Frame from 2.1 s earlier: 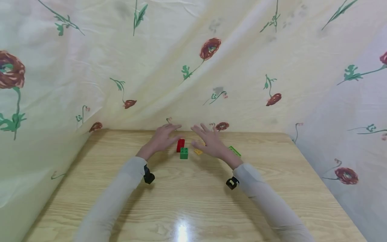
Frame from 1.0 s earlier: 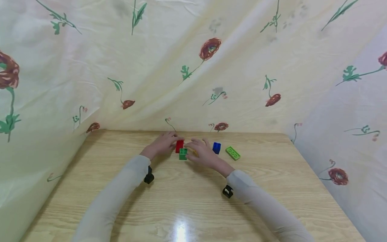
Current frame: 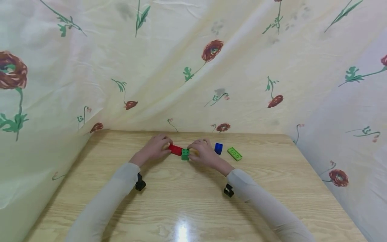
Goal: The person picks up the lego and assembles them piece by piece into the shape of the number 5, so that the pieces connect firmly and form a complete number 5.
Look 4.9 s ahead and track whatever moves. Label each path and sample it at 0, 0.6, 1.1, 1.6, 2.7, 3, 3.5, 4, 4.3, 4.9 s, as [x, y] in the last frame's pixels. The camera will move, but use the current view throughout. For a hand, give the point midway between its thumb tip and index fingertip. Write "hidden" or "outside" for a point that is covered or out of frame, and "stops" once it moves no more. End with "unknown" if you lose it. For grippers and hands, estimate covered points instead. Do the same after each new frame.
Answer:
green square lego brick: [186, 155] [186, 155] [189, 153] [189, 149] [186, 147] [186, 145] [182, 143] stops
right hand: [194, 153] [194, 153] [197, 152] [198, 147] [195, 145] [194, 143] [191, 142] [189, 142] stops

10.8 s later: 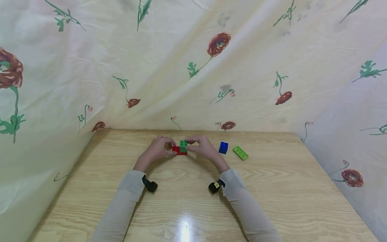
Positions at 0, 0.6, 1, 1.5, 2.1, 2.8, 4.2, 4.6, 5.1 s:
right hand: [191, 144] [192, 144] [192, 144] [191, 143] [191, 143] [193, 142] [214, 143] [214, 147] [214, 148]

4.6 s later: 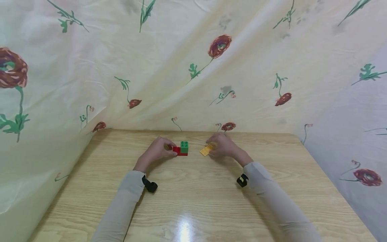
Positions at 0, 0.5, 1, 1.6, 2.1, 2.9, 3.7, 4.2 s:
yellow flat lego plate: [207, 150] [207, 150] [207, 150] [206, 150] [206, 150] [205, 150] [200, 141] [195, 136]
right hand: [214, 148] [215, 149] [214, 149] [215, 150] [214, 150] [214, 151] [209, 143] [204, 138]

